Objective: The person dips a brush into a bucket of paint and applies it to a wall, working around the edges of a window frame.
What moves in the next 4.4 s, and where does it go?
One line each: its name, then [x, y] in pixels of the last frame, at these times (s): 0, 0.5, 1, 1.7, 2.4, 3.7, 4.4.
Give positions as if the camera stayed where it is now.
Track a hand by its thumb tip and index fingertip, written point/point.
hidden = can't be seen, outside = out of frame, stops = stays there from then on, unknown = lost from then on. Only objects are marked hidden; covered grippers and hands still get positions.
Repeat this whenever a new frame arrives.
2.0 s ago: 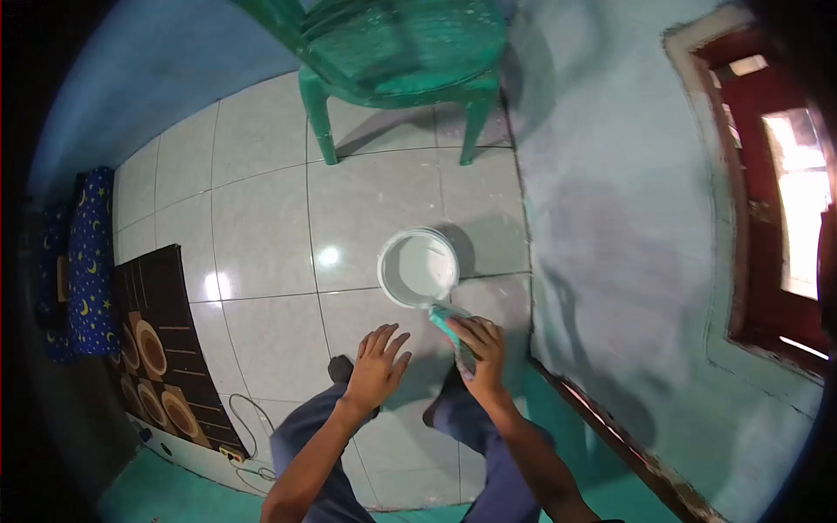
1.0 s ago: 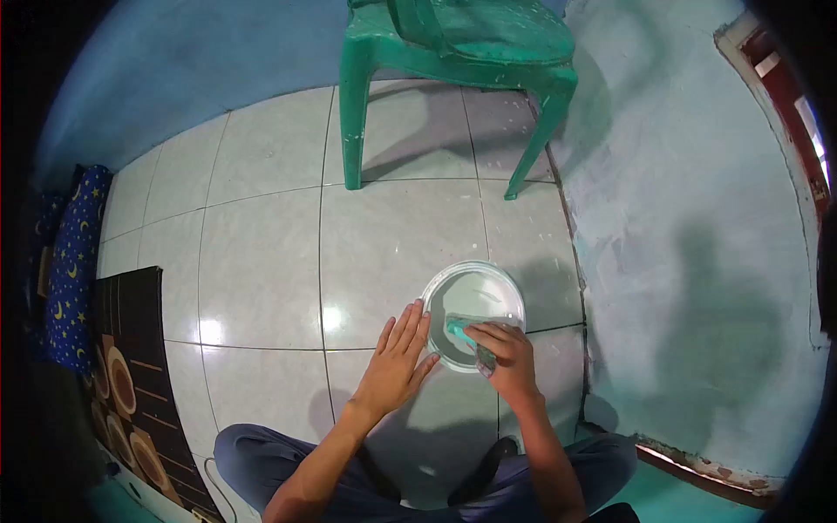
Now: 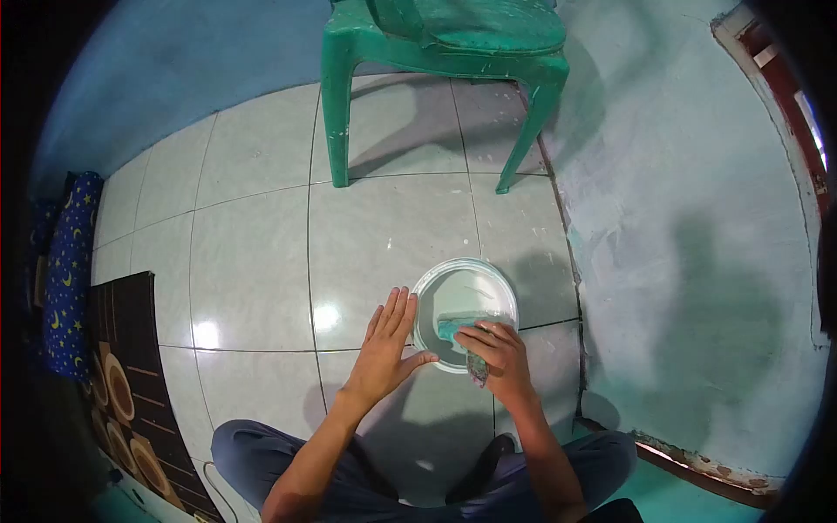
wide paintbrush with turquoise paint-stained handle: [468, 343] [479, 353] [501, 355] [485, 377] [499, 378] [515, 399] [503, 404]
left hand: [435, 355]/[413, 291] [432, 368]/[416, 289] [458, 372]/[436, 299] [451, 361]/[442, 302] [456, 366]/[446, 305] [467, 375]/[484, 312] [460, 401]/[484, 340]
right hand: [473, 350]/[458, 333] [484, 368]/[470, 354] [508, 367]/[493, 352] [492, 384]/[479, 357] [501, 387]/[492, 362] [510, 406]/[502, 387] [504, 410]/[496, 390]

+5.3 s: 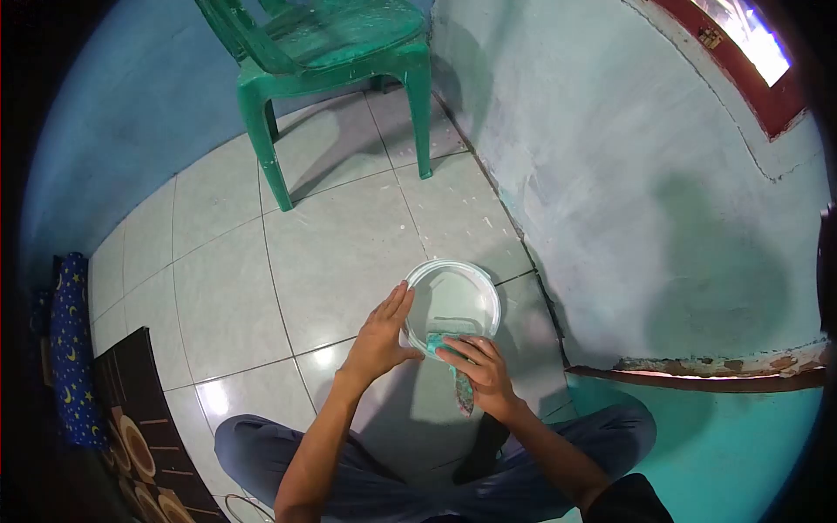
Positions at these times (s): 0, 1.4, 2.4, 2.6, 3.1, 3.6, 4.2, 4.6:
wide paintbrush with turquoise paint-stained handle: [455, 356] [446, 355] [443, 356] [462, 336] outside hidden hidden hidden
left hand: [418, 354]/[411, 285] [419, 354]/[411, 290] [419, 352]/[409, 288] [418, 346]/[411, 280] [361, 74]/outside unknown
right hand: [463, 365]/[442, 344] [451, 364]/[432, 338] [454, 364]/[431, 339] [467, 345]/[446, 327] [655, 10]/outside unknown

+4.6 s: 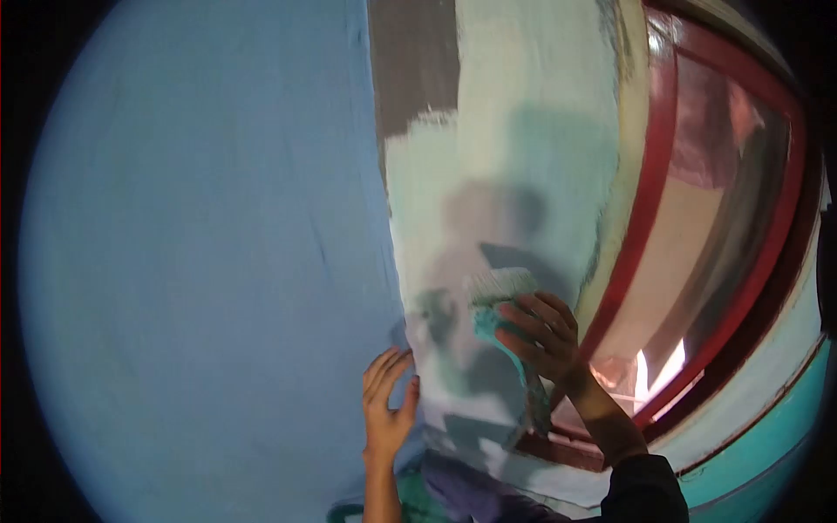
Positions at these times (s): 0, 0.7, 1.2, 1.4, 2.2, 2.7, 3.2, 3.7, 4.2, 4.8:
wide paintbrush with turquoise paint-stained handle: [514, 333] outside outside outside outside [547, 13] outside [541, 167] outside [531, 191]
left hand: [413, 385]/[410, 363] outside [479, 6]/outside [482, 14]/outside [471, 9]/outside unknown
right hand: [509, 335]/[497, 328] outside outside outside outside [552, 27]/[523, 0] outside [545, 180]/[520, 140] outside [536, 199]/[516, 167]

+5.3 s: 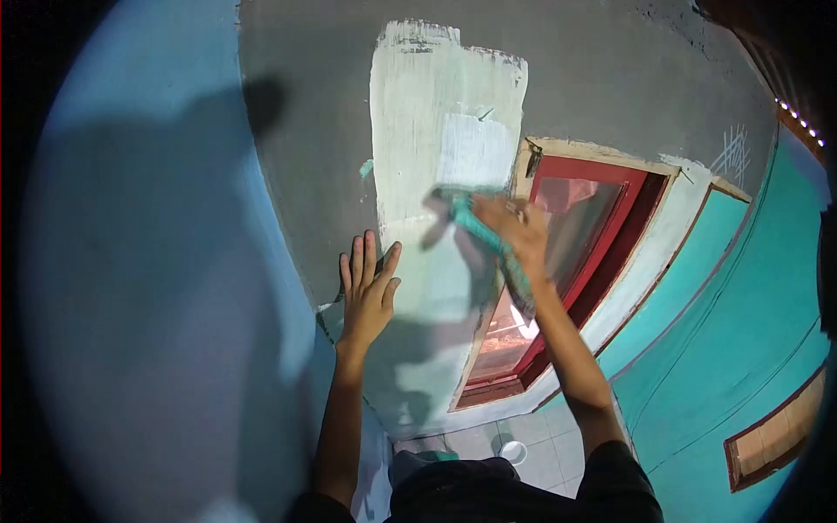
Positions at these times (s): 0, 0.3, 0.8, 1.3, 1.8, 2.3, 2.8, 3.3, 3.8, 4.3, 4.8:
wide paintbrush with turquoise paint-stained handle: [481, 233] [483, 231] [470, 330] [499, 190] [490, 280] [498, 241] [492, 244] [502, 242] [491, 246] [487, 267] [486, 278]
right hand: [488, 229]/[471, 205] [483, 230]/[465, 207] [472, 329]/[455, 316] [499, 194]/[482, 162] [488, 280]/[477, 262] [492, 241]/[483, 220] [489, 245]/[480, 220] [500, 246]/[500, 212] [493, 257]/[492, 217] [488, 278]/[485, 242] [485, 283]/[480, 251]

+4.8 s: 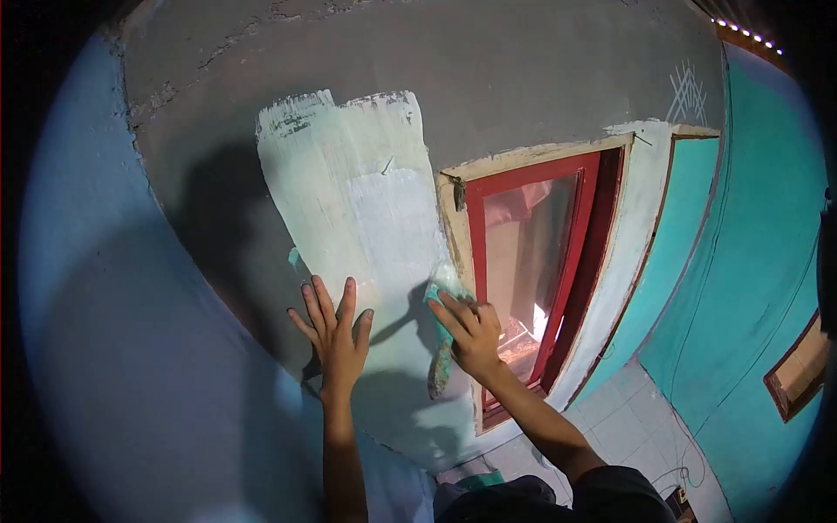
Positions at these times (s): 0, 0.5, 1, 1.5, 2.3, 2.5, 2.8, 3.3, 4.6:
wide paintbrush with turquoise paint-stained handle: [446, 322] [444, 322] [451, 311] [445, 317] [439, 282] [440, 282] [431, 297] [432, 242] [434, 295]
right hand: [450, 325]/[430, 299] [457, 331]/[435, 296] [461, 308]/[439, 279] [457, 314]/[435, 286] [445, 276]/[428, 250] [446, 285]/[430, 255] [430, 294]/[418, 270] [430, 244]/[417, 213] [438, 292]/[421, 277]

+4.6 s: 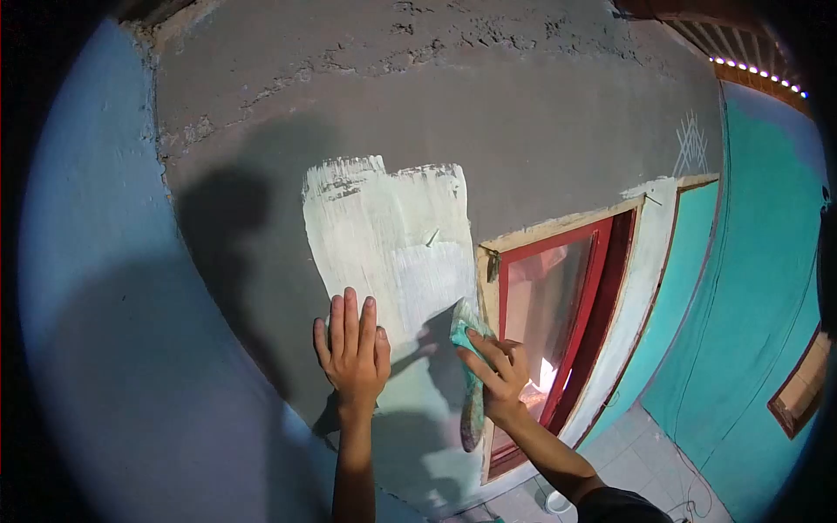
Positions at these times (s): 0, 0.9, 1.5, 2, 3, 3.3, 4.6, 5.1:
wide paintbrush with turquoise paint-stained handle: [469, 361] [453, 375] [470, 433] [472, 434] [477, 414] [474, 324] [473, 422] [476, 407]
left hand: [375, 328]/[366, 295] [362, 345]/[362, 316] [374, 369]/[372, 344] [391, 401]/[384, 379] [390, 375]/[378, 342] [382, 330]/[369, 293] [395, 379]/[383, 352] [395, 379]/[384, 352]
right hand: [472, 358]/[458, 345] [456, 375]/[435, 360] [470, 432]/[448, 421] [474, 434]/[451, 423] [482, 412]/[454, 403] [468, 324]/[436, 302] [474, 423]/[452, 411] [475, 405]/[454, 393]

